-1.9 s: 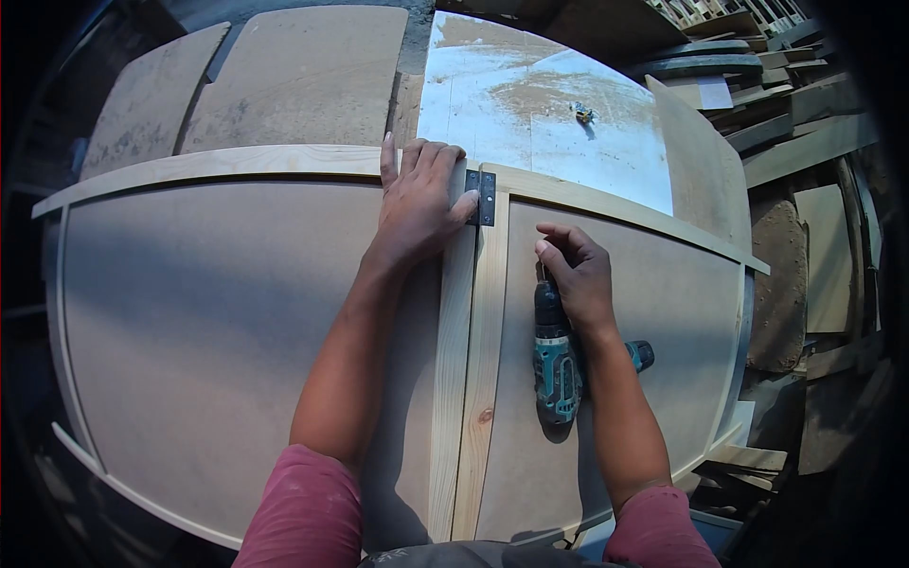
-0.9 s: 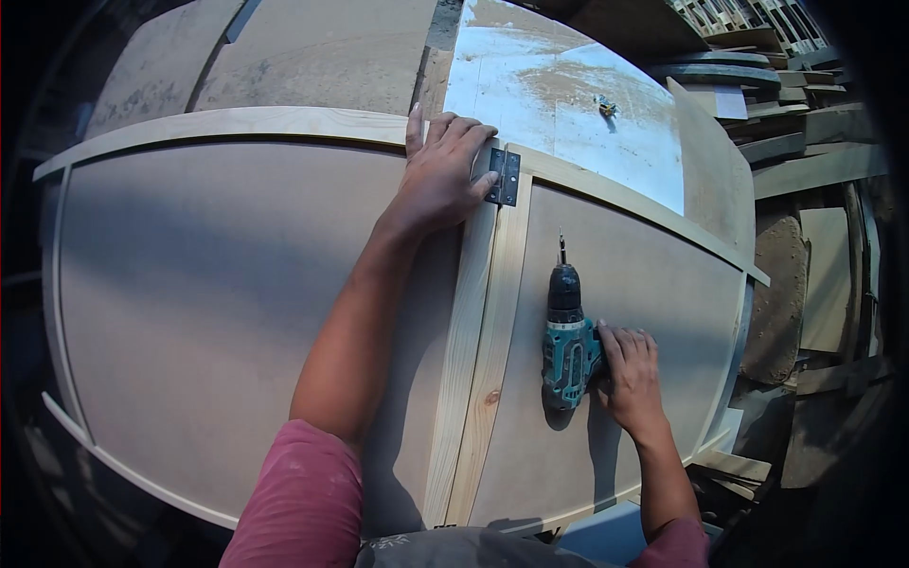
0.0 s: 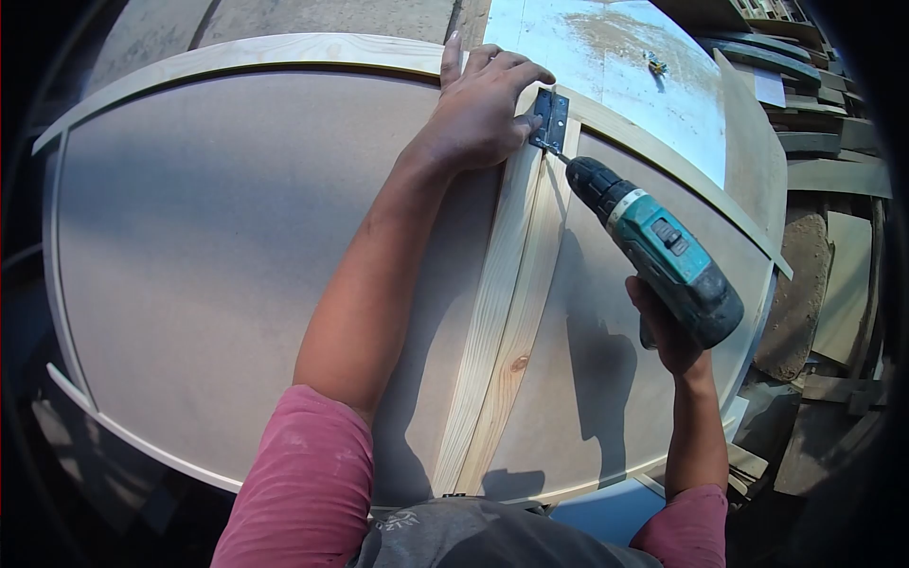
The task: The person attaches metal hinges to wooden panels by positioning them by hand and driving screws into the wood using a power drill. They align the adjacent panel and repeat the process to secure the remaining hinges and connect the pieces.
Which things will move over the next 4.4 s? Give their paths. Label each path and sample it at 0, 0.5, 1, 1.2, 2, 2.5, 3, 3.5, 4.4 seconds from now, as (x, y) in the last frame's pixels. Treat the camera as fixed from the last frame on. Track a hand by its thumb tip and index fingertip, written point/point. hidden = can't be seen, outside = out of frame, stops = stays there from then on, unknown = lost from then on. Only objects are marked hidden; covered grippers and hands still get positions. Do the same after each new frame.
teal cordless drill: (659, 244) (666, 222) (670, 80) (674, 97) (662, 102) (660, 101) (660, 99) (582, 305) (582, 302)
right hand: (629, 294)/(637, 261) (646, 277)/(654, 242) (689, 159)/(691, 132) (694, 167)/(698, 151) (685, 183)/(674, 143) (678, 175)/(672, 137) (693, 167)/(690, 131) (620, 326)/(611, 265) (662, 77)/(661, 60)

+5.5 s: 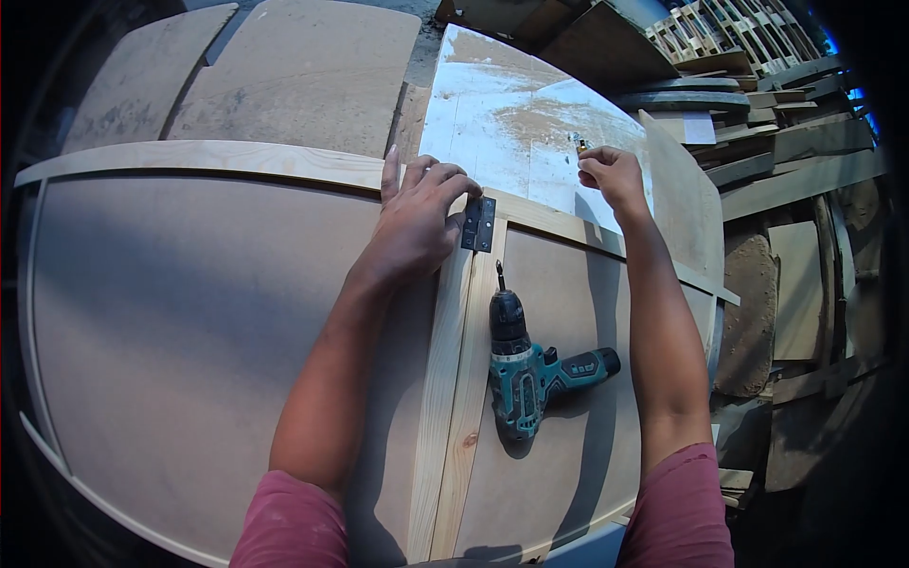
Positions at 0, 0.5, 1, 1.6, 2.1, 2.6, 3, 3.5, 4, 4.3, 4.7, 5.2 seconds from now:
teal cordless drill: (521, 381) (521, 381) (521, 381) (519, 378) (618, 310) (598, 274) (597, 259) (576, 157) stops
small metal screw: (579, 158) (494, 248) (497, 253) (499, 258) (489, 225) (474, 222) stops
left hand: (462, 216)/(475, 193) (461, 215)/(474, 191) (462, 216)/(474, 190) (455, 216)/(476, 194) (451, 214)/(479, 194) (441, 221)/(478, 217) (440, 223)/(478, 218) (443, 214)/(474, 203) (439, 213)/(476, 198) (442, 213)/(477, 204) (443, 214)/(476, 209) (442, 212)/(476, 197)
right hand: (581, 161)/(578, 160) (496, 253)/(491, 249) (499, 259)/(494, 247) (563, 394)/(544, 339) (578, 359)/(583, 339) (573, 319)/(577, 302) (579, 302)/(584, 288) (598, 223)/(602, 207) (603, 217)/(603, 202) stops

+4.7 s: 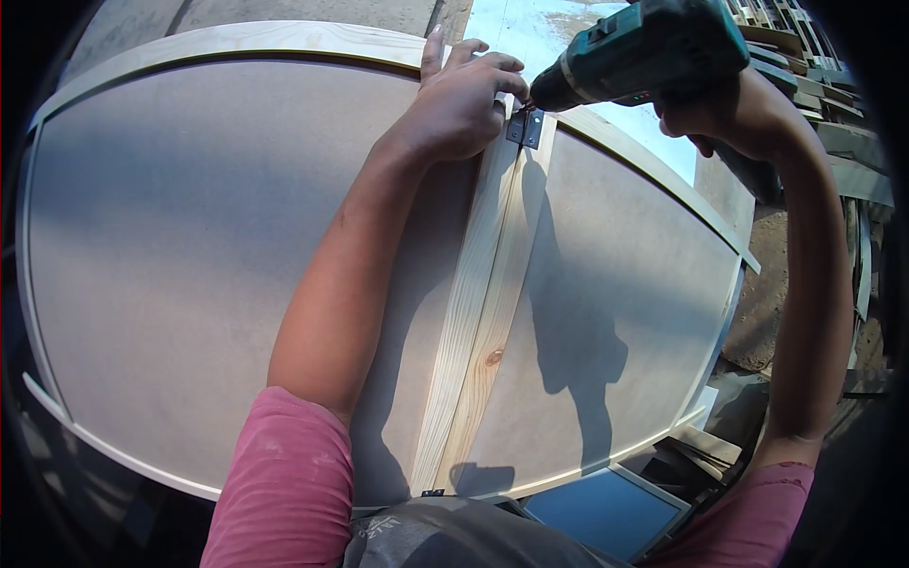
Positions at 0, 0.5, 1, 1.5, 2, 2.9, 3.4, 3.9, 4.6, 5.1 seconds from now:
teal cordless drill: (649, 57) (644, 56) (642, 56) (646, 122) (553, 278) (553, 278) (553, 278) (553, 278) (557, 275) (649, 246)
small metal screw: hidden hidden hidden hidden hidden (530, 121) (540, 122) (535, 120) (541, 145) (557, 123)
left hand: (487, 104)/(525, 103) (486, 102)/(526, 91) (484, 106)/(526, 101) (490, 106)/(523, 103) (493, 105)/(527, 106) (493, 105)/(524, 99) (498, 107)/(525, 101) (500, 108)/(525, 102) (488, 106)/(528, 102) (494, 98)/(530, 83)
right hand: (671, 129)/(668, 112) (670, 128)/(666, 110) (668, 129)/(665, 113) (659, 184)/(651, 146) (622, 247)/(607, 190) (534, 130)/(526, 109) (538, 130)/(532, 115) (539, 129)/(533, 112) (591, 297)/(583, 238) (604, 289)/(609, 274)

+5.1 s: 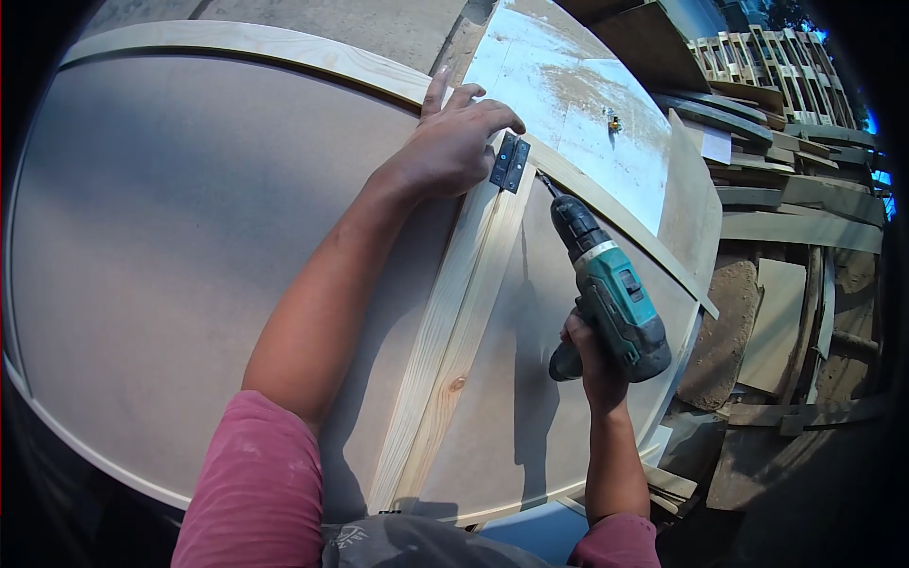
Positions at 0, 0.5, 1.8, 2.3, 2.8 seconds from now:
teal cordless drill: (611, 288) (609, 267) (633, 134) stops
small metal screw: (538, 172) (519, 167) stops
left hand: (483, 142)/(519, 131) (482, 143)/(521, 120) (481, 142)/(524, 135) (471, 149)/(520, 150) (474, 149)/(519, 150)
right hand: (566, 325)/(571, 313) (568, 303)/(574, 292) (645, 196)/(648, 188) (642, 196)/(645, 187) (639, 197)/(640, 180)

